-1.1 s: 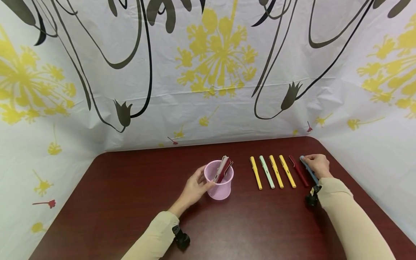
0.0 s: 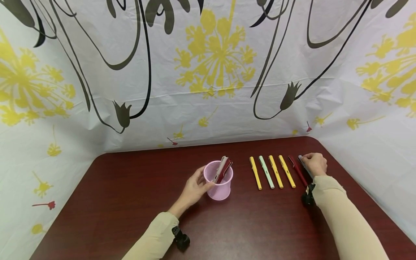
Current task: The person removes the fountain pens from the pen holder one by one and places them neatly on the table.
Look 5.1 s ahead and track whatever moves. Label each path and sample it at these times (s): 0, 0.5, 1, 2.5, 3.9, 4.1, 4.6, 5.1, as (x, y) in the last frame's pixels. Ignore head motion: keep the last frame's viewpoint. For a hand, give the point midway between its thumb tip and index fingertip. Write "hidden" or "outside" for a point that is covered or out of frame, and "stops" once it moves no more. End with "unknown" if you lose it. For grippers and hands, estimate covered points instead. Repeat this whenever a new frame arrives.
right hand: (307, 158) (308, 158) (307, 158) (241, 152) (227, 159) (226, 159) (226, 158) (230, 152)

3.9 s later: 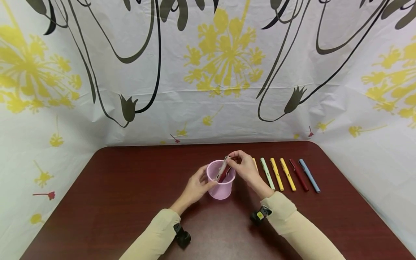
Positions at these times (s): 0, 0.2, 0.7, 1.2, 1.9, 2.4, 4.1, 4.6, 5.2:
pale pink fountain pen: (221, 171) (221, 171) (221, 168) (224, 163) (233, 153) (249, 153) (321, 169) (326, 174) (321, 174)
right hand: (232, 159) (231, 159) (231, 157) (235, 151) (250, 141) (267, 136) (324, 148) (324, 154) (318, 158)

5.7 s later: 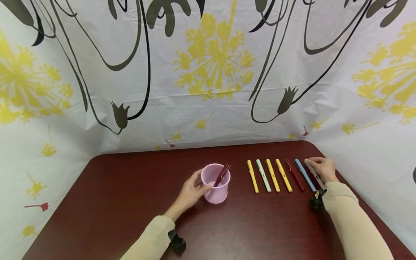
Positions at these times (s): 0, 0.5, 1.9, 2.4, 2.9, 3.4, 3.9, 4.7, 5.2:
right hand: (312, 161) (311, 161) (311, 161) (313, 159) (290, 145) (248, 154) (234, 162) (228, 166) (226, 166)

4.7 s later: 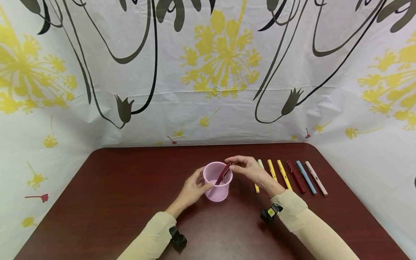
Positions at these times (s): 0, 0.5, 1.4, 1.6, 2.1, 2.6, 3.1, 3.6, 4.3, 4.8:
dark red fountain pen: (222, 176) (221, 175) (215, 176) (214, 176) (213, 175) (213, 174) (221, 167) (244, 152) (269, 158) (283, 160)
right hand: (231, 164) (229, 165) (220, 164) (219, 165) (217, 169) (220, 167) (231, 155) (256, 141) (277, 145) (291, 146)

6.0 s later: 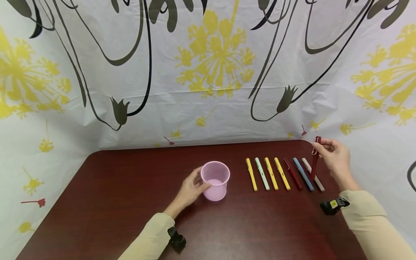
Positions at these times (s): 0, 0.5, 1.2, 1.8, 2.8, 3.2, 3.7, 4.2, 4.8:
dark red fountain pen: (315, 160) (325, 163) (331, 171) (328, 173) (321, 173) stops
right hand: (319, 143) (327, 146) (330, 155) (325, 160) (319, 162) stops

